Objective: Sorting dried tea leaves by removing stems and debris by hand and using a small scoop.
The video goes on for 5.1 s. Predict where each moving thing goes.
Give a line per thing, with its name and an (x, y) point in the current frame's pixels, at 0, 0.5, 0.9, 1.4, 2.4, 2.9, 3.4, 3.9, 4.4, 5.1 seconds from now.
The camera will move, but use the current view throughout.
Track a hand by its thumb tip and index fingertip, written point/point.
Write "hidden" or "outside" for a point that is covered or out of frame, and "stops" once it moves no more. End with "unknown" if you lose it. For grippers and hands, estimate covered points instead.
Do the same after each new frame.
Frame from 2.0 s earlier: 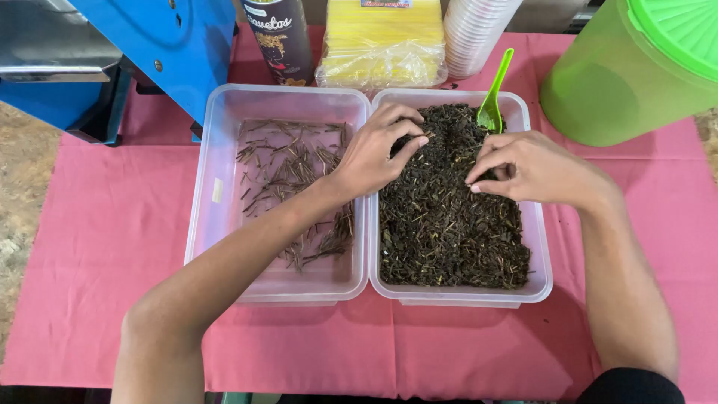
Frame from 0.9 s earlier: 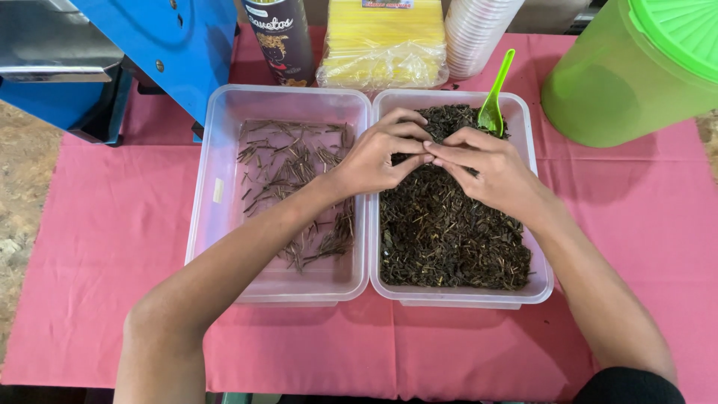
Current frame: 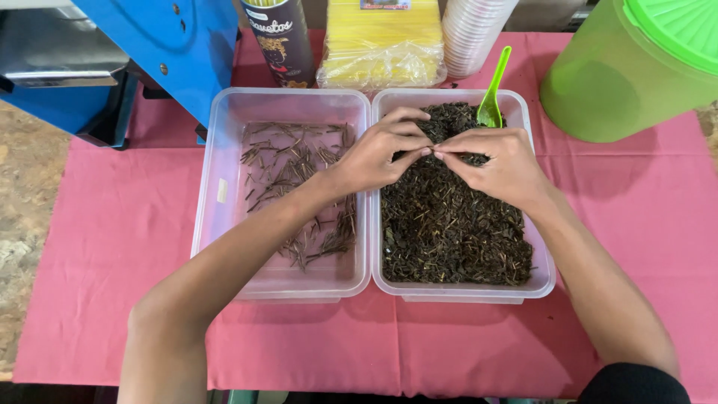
green plastic scoop: (491, 94) (491, 94) (491, 94) (491, 94) (486, 98) (490, 104) (501, 101) (511, 107) (498, 110) (487, 113)
thin brown tea stem: (433, 149) (405, 135) (331, 174) hidden hidden hidden hidden hidden hidden hidden
left hand: (427, 150)/(438, 146) (398, 139)/(409, 140) (324, 176)/(337, 180) (333, 166)/(337, 168) (442, 162)/(437, 153) (418, 123)/(401, 139) (441, 122)/(410, 145) (429, 124)/(444, 120) (439, 148)/(443, 139) (435, 128)/(439, 124)
right hand: (446, 153)/(436, 151) (412, 148)/(406, 137) (336, 184)/(329, 171) (357, 155)/(345, 147) (486, 96)/(512, 85) (482, 92)/(495, 112) (496, 100)/(505, 94) (518, 84)/(540, 114) (500, 93)/(527, 117) (494, 97)/(506, 98)

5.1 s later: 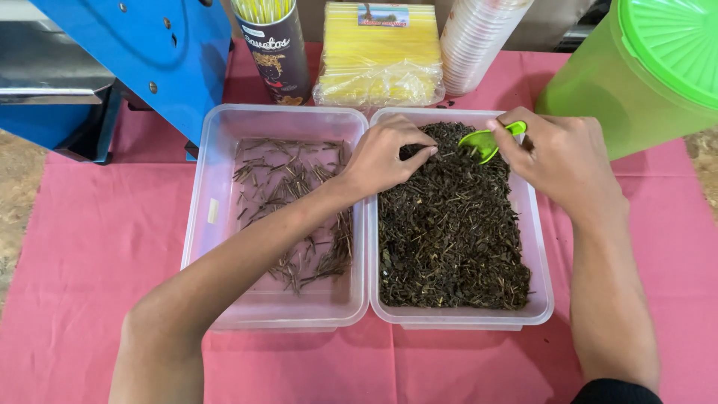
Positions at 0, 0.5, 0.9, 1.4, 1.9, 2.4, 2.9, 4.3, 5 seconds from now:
green plastic scoop: (488, 139) (509, 129) (501, 128) (500, 139) (498, 141) (494, 127) (495, 151) (505, 102) (505, 102)
left hand: (434, 151)/(438, 147) (433, 150)/(436, 148) (425, 146)/(432, 145) (422, 146)/(430, 150) (424, 148)/(430, 150) (419, 140)/(425, 142) (420, 131)/(421, 138) (418, 140)/(417, 141) (413, 132)/(417, 136)
right hand: (495, 123)/(507, 124) (496, 126)/(498, 120) (501, 128)/(516, 138) (508, 128)/(523, 156) (502, 130)/(519, 155) (484, 128)/(475, 126) (481, 154)/(467, 143) (459, 154)/(453, 147) (464, 144)/(457, 139)

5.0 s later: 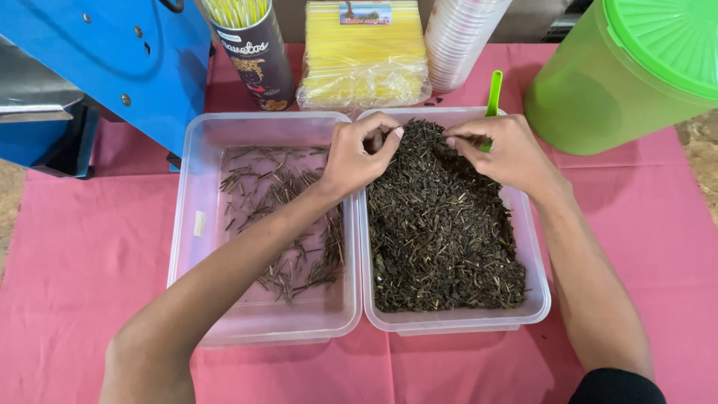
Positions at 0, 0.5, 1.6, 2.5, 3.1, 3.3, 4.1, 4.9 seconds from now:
small dried tea sprig: hidden hidden hidden hidden hidden hidden (419, 131) (419, 146)
left hand: (399, 134)/(404, 138) (399, 129)/(403, 131) (391, 123)/(399, 118) (402, 123)/(415, 119) (406, 138)/(415, 138) (406, 137)/(416, 136) (406, 136)/(418, 128) (412, 147)/(420, 140)
right hand: (452, 143)/(444, 138) (461, 123)/(454, 109) (449, 154)/(432, 148) (436, 138)/(434, 128) (432, 142)/(429, 126) (427, 136)/(422, 132) (428, 133)/(425, 125) (419, 148)/(419, 145)

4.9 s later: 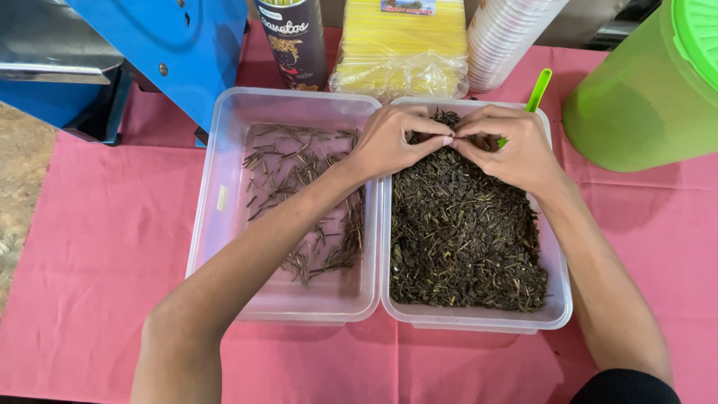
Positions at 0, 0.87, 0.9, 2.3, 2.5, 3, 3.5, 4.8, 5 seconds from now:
left hand: (446, 138)/(454, 132) (440, 139)/(448, 136) (441, 140)/(449, 136) (427, 121)/(433, 114) (428, 122)/(434, 115) (429, 122)/(435, 115) (428, 122)/(431, 118) (421, 118)/(427, 117) (423, 117)/(428, 116)
right hand: (453, 139)/(454, 135) (458, 136)/(454, 136) (457, 136)/(453, 136) (509, 147)/(474, 127) (512, 190)/(494, 151) (498, 142)/(487, 137) (485, 142)/(479, 140) (468, 157)/(471, 152) (449, 155)/(440, 150)

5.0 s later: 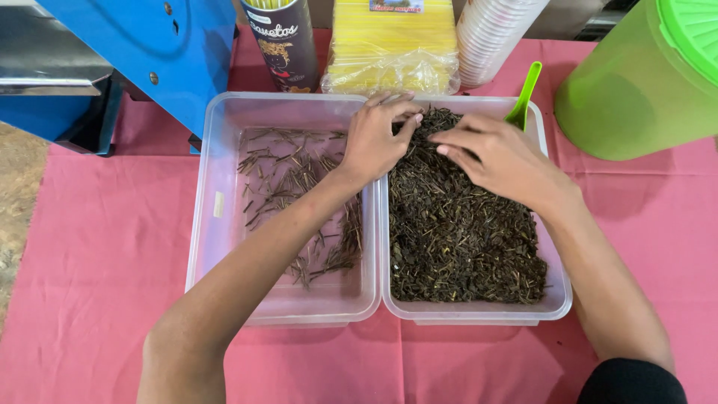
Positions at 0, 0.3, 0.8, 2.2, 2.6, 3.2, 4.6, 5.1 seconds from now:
small dried tea sprig: hidden hidden (457, 128) (441, 126) (445, 130) hidden hidden hidden
left hand: (417, 115)/(421, 113) (418, 115)/(421, 112) (434, 129)/(444, 122) (434, 131)/(447, 126) (436, 135)/(450, 128) (431, 134)/(444, 126) (437, 134)/(443, 124) (428, 134)/(440, 127)
right hand: (445, 152)/(435, 147) (443, 162)/(435, 159) (459, 137)/(464, 128) (450, 130)/(443, 122) (453, 133)/(448, 129) (484, 125)/(472, 120) (482, 140)/(473, 137) (476, 132)/(464, 118)

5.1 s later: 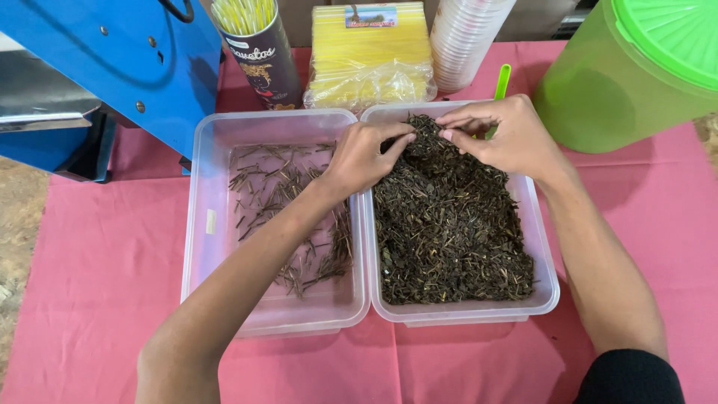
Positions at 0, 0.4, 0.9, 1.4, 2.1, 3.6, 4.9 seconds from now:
green plastic scoop: (499, 97) (499, 97) (499, 97) (499, 97) (490, 119) (461, 117) (484, 185)
left hand: (407, 141)/(417, 133) (410, 140)/(419, 133) (419, 140)/(426, 132) (414, 138)/(422, 133) (417, 143)/(420, 138) (404, 125)/(411, 120) (410, 131)/(414, 129)
right hand: (449, 136)/(436, 123) (460, 133)/(445, 126) (433, 141)/(426, 132) (439, 129)/(432, 118) (485, 100)/(489, 110) (457, 112)/(456, 115) (461, 156)/(449, 135)

